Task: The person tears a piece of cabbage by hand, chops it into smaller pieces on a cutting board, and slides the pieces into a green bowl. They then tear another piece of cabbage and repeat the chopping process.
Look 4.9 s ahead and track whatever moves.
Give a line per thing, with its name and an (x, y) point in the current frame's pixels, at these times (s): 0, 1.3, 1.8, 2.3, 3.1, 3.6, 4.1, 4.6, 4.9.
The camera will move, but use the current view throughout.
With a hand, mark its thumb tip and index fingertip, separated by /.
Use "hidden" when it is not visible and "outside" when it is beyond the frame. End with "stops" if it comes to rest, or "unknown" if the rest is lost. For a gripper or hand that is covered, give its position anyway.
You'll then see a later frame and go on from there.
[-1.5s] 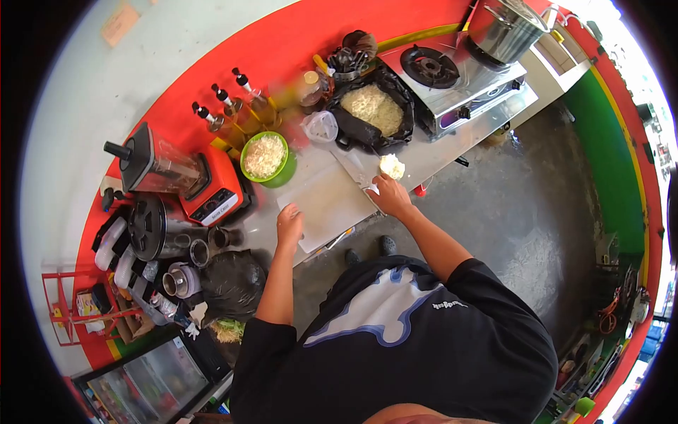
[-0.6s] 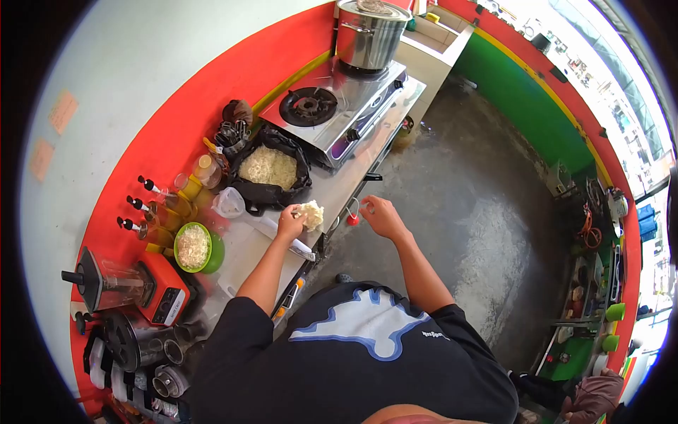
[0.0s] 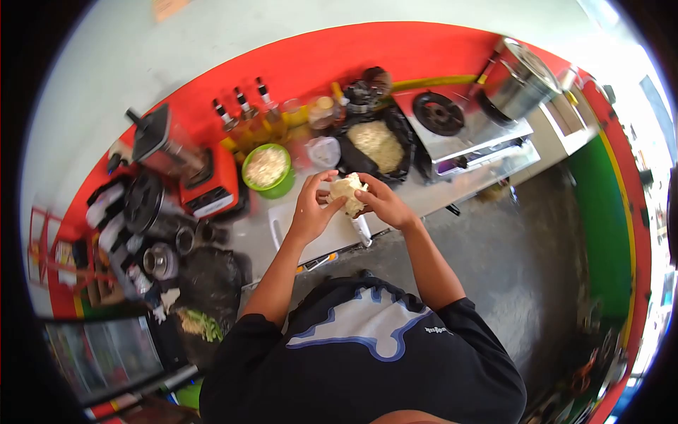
pale cabbage chunk: (347, 193) (305, 214) (307, 201) (308, 188) (304, 167) (299, 177) (297, 181) (299, 176) (307, 159)
left hand: (346, 197)/(338, 174) (288, 222)/(286, 218) (303, 209)/(295, 210) (298, 188)/(288, 174) (293, 165)/(292, 153) (286, 178)/(286, 165) (280, 184)/(283, 167) (289, 183)/(278, 158) (306, 181)/(294, 154)
right hand: (355, 189)/(349, 176) (304, 190)/(297, 196) (313, 202)/(305, 182) (315, 207)/(312, 169) (308, 186)/(304, 143) (305, 192)/(298, 157) (307, 190)/(298, 158) (312, 177)/(302, 151) (322, 149)/(314, 136)

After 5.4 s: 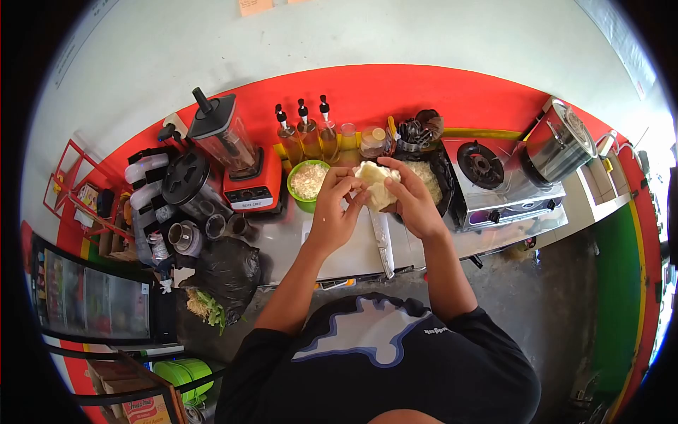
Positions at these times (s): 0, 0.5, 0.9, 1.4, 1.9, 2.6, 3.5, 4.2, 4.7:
pale cabbage chunk: (377, 183) (377, 169) (374, 185) (353, 197) (336, 192) (346, 181) (345, 184) (351, 181) (356, 178)
left hand: (368, 191)/(365, 185) (377, 187)/(370, 175) (372, 208)/(364, 188) (351, 207)/(350, 190) (327, 190)/(327, 177) (341, 195)/(332, 180) (343, 199)/(325, 180) (346, 191)/(335, 177) (347, 188)/(334, 176)
right hand: (387, 174)/(379, 161) (384, 157)/(374, 149) (374, 167)/(369, 166) (358, 181)/(347, 177) (339, 193)/(335, 181) (347, 187)/(351, 171) (353, 183)/(356, 176) (355, 181)/(363, 176) (350, 183)/(368, 173)

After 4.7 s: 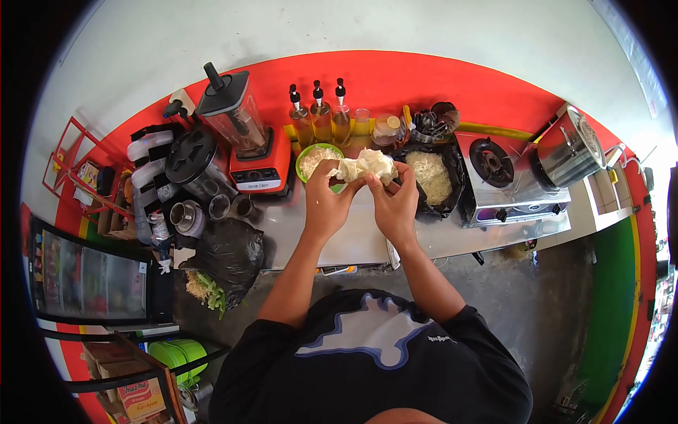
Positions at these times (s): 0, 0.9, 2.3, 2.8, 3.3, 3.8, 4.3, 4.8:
pale cabbage chunk: (375, 166) (369, 173) (426, 203) (419, 223) (413, 223) (420, 224) stops
kitchen knife: (392, 251) (392, 251) (392, 251) (392, 251) (392, 251) (392, 251) (372, 238) (282, 241)
small folded cabbage piece: (345, 170) (342, 182) (411, 206) (412, 224) (386, 228) (336, 228) (309, 233) (304, 241)
pale cabbage leaf: hidden hidden hidden hidden (392, 235) (350, 234) (340, 231) (331, 230)
left hand: (365, 176)/(352, 163) (352, 189)/(346, 168) (413, 210)/(411, 204) (412, 229)/(409, 223) (396, 232)/(389, 226) (343, 232)/(339, 219) (314, 233)/(311, 220) (305, 241)/(310, 229)
right hand: (369, 171)/(387, 163) (358, 179)/(376, 170) (425, 196)/(433, 198) (420, 216)/(432, 222) (422, 215)/(423, 218) (434, 210)/(439, 207) (383, 248)/(397, 244) (352, 265)/(359, 259)

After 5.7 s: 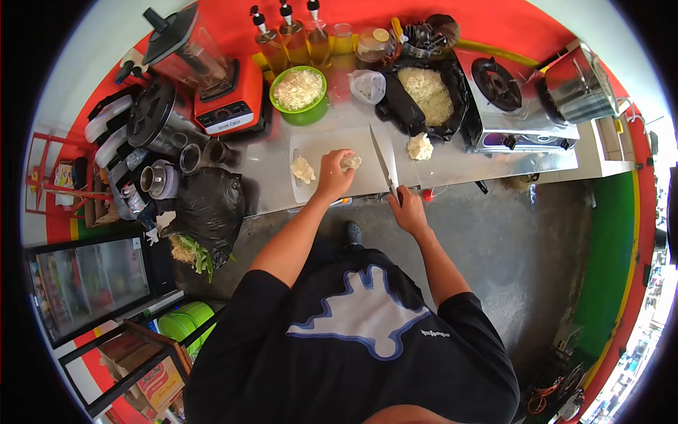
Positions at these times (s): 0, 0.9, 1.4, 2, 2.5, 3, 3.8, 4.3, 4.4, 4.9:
kitchen knife: (385, 167) (366, 171) (363, 169) (361, 166) (360, 168) (358, 161) (357, 159) (356, 163) stops
left hand: (349, 164)/(351, 151) (353, 172)/(357, 171) (354, 171)/(357, 171) (354, 173)/(356, 169) (356, 172)/(354, 173) (356, 171)/(352, 171) stops
right hand: (390, 195)/(397, 193) (378, 193)/(382, 190) (375, 193)/(378, 181) (374, 195)/(378, 186) (372, 194)/(376, 187) (370, 189)/(375, 181) (368, 188)/(373, 180) (369, 194)/(373, 185) (367, 196)/(371, 188) (364, 191)/(369, 182)

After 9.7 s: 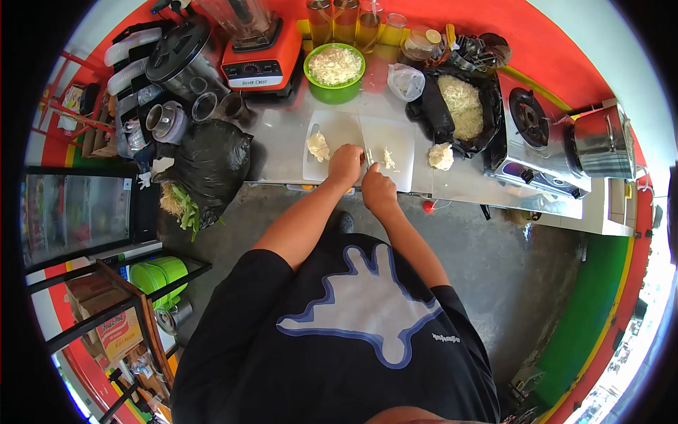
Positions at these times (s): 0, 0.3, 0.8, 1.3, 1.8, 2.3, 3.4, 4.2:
kitchen knife: (366, 148) (364, 148) (365, 149) (362, 150) (363, 153) (361, 152) (359, 151) (352, 154)
small folded cabbage piece: (364, 155) (364, 154) (363, 155) (362, 156) (367, 157) (365, 155) (362, 159) (393, 164)
left hand: (359, 156)/(360, 158) (358, 156)/(359, 158) (358, 157)/(359, 157) (358, 157)/(359, 158) (360, 158)/(359, 159) (357, 156)/(357, 153) (356, 159)/(357, 159) (332, 151)/(333, 143)

